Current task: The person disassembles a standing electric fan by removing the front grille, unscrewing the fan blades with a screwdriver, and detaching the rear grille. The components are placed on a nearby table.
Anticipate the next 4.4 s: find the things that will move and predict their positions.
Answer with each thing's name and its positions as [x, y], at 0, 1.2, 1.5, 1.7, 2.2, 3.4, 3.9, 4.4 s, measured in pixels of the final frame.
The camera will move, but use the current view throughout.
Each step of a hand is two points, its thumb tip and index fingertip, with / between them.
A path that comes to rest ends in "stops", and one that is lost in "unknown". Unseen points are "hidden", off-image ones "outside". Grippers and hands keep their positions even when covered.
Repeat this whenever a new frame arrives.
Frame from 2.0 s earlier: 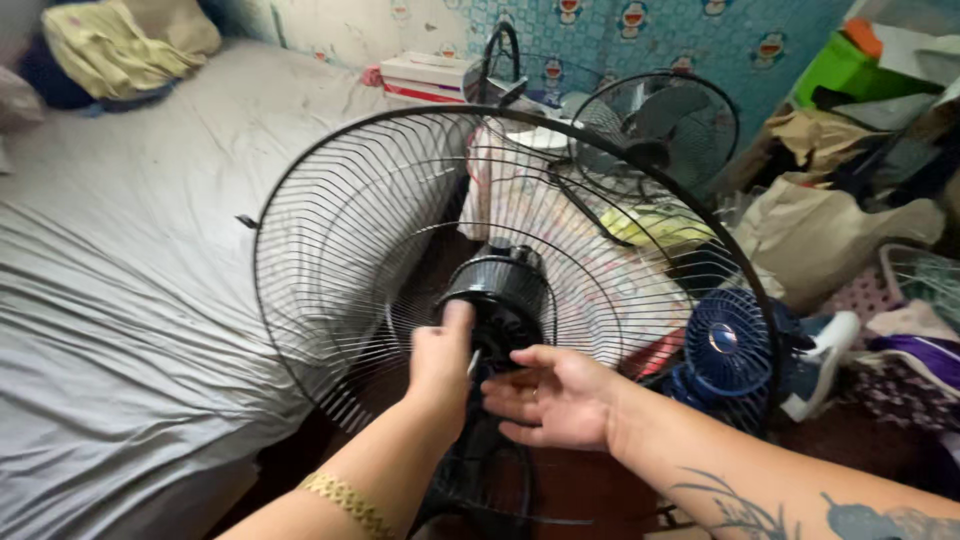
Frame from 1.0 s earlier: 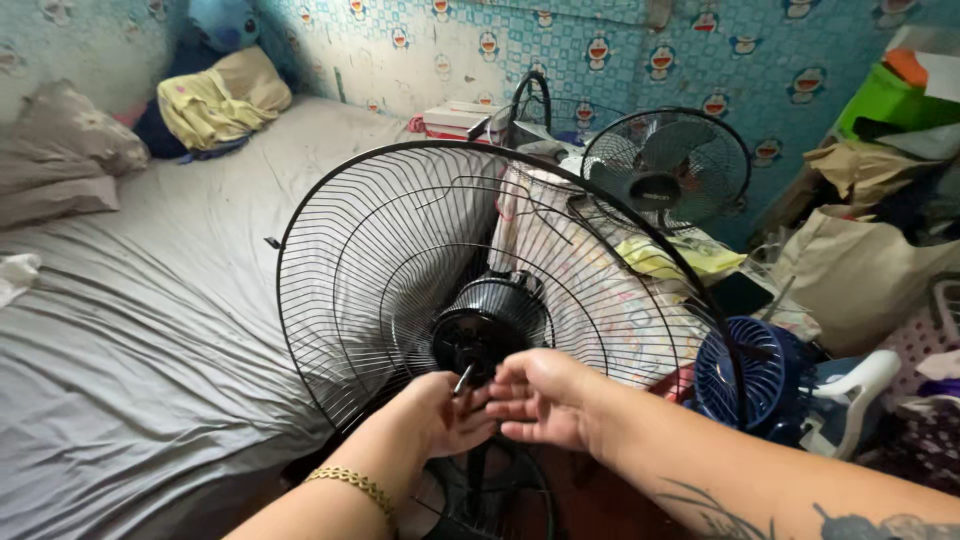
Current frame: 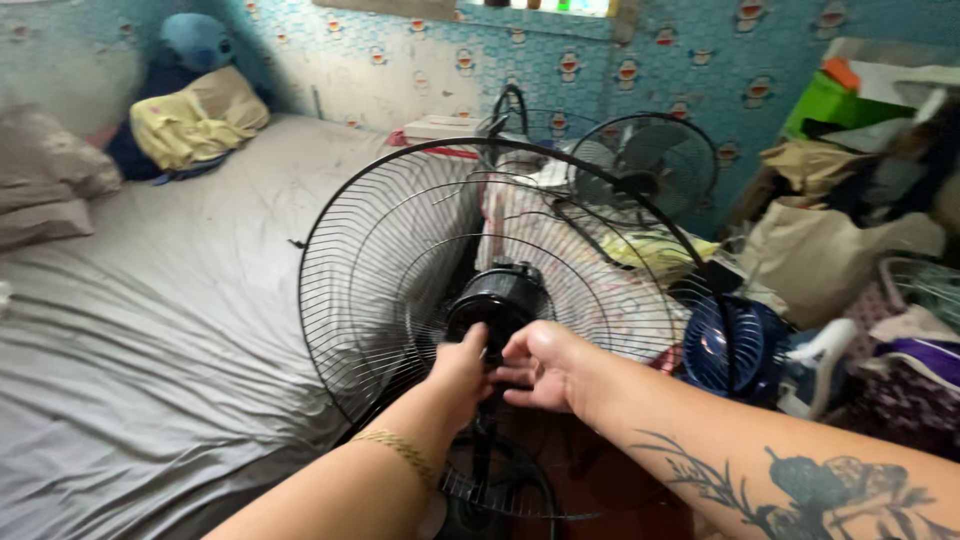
left hand: [479, 326]/[479, 348] [466, 320]/[462, 344] [490, 313]/[477, 335] [457, 309]/[468, 346] [464, 321]/[469, 348] [496, 319]/[461, 330] [460, 315]/[440, 324] [467, 309]/[440, 317]
right hand: [511, 350]/[498, 343] [520, 353]/[509, 347] [510, 344]/[505, 344] [524, 351]/[512, 344] [523, 349]/[509, 340] [522, 355]/[511, 362] [523, 353]/[512, 352] [517, 349]/[506, 350]

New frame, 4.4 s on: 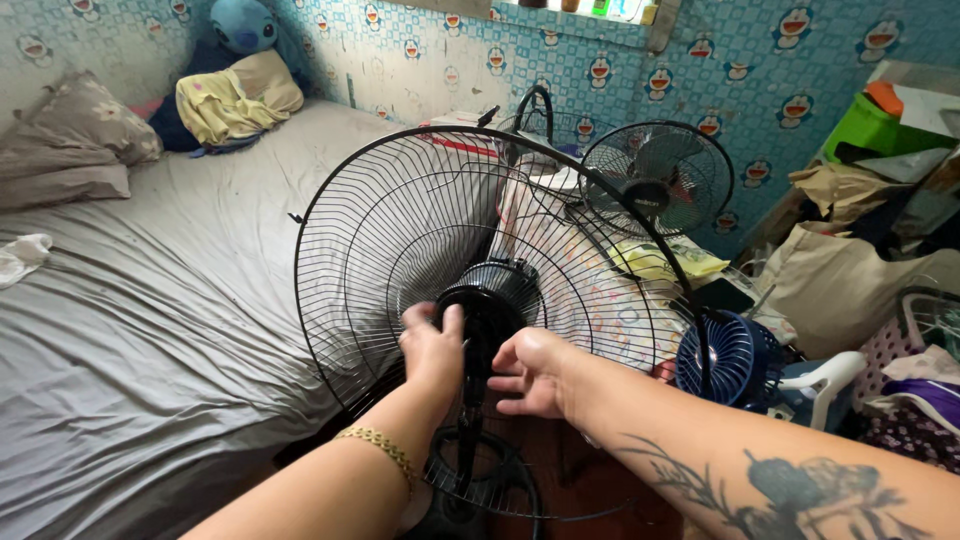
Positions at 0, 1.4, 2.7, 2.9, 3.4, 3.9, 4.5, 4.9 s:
large black wire fan grille: [480, 315] [480, 315] [485, 341] [480, 345] [395, 417] [332, 309] [549, 152] [618, 104]
black plastic lock nut: [470, 336] [467, 351] [484, 410] [469, 434] [360, 518] [209, 423] [515, 201] [576, 99]
left hand: [454, 310]/[428, 316] [450, 331]/[476, 350] [460, 384]/[480, 402] [444, 413]/[466, 430] [324, 498]/[344, 507] [244, 418]/[196, 402] [559, 213]/[497, 166] [614, 110]/[563, 81]
right hand: [498, 356]/[491, 356] [502, 353]/[488, 336] [612, 269]/[618, 244] [604, 257]/[596, 236] [571, 300]/[554, 281] [579, 316]/[569, 303] [726, 206]/[715, 214] [760, 142]/[747, 156]

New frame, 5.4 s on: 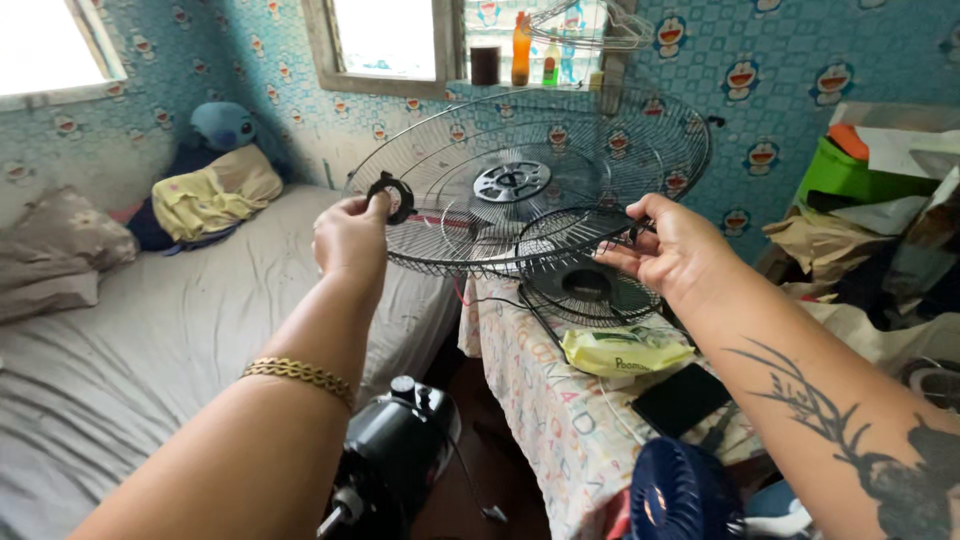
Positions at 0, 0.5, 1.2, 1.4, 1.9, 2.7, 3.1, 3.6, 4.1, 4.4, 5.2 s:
large black wire fan grille: [511, 181] [525, 172] [520, 158] [515, 161] [508, 167] [528, 203] [533, 205] [532, 206] [528, 214] stops
black plastic lock nut: [390, 199] [430, 219] [440, 224] [442, 228] [473, 204] [503, 220] [508, 229] [500, 235] [486, 205] hidden hidden
left hand: [385, 198]/[373, 208] [425, 216]/[427, 222] [437, 219]/[438, 228] [436, 225]/[449, 241] [470, 197]/[474, 202] [498, 214]/[508, 218] [511, 223]/[514, 229] [506, 225]/[499, 234] [484, 189]/[477, 203] [523, 151]/[525, 155] [595, 319]/[576, 327]
right hand: [633, 211]/[631, 222] [620, 186]/[625, 196] [612, 174]/[614, 180] [614, 163]/[611, 170] [617, 148]/[598, 163] [655, 139]/[617, 155] [651, 147]/[617, 162] [641, 150]/[614, 163] [643, 149]/[618, 152] [648, 159]/[621, 155] [666, 341]/[655, 332]

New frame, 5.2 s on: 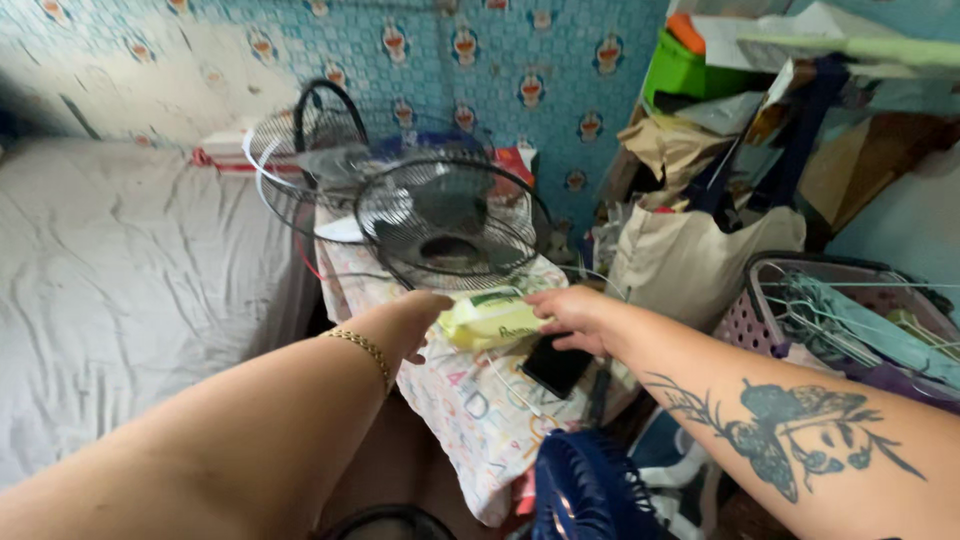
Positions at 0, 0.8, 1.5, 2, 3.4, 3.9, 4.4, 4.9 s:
yellow-green wet wipes pack: [492, 320] [512, 334] [578, 344] [572, 324] [559, 340] [562, 339] [568, 335] [574, 337]
left hand: [455, 302]/[437, 310] [485, 347]/[484, 346] [521, 337]/[535, 354] [545, 321]/[541, 324] [527, 339]/[497, 321] [535, 349]/[500, 326] [557, 333]/[560, 323] [575, 324]/[574, 323]
right hand: [535, 316]/[523, 302] [559, 308]/[537, 327] [624, 342]/[615, 335] [614, 318]/[609, 277] [562, 342]/[570, 331] [571, 317]/[578, 312] [592, 303]/[590, 305] [594, 319]/[589, 314]

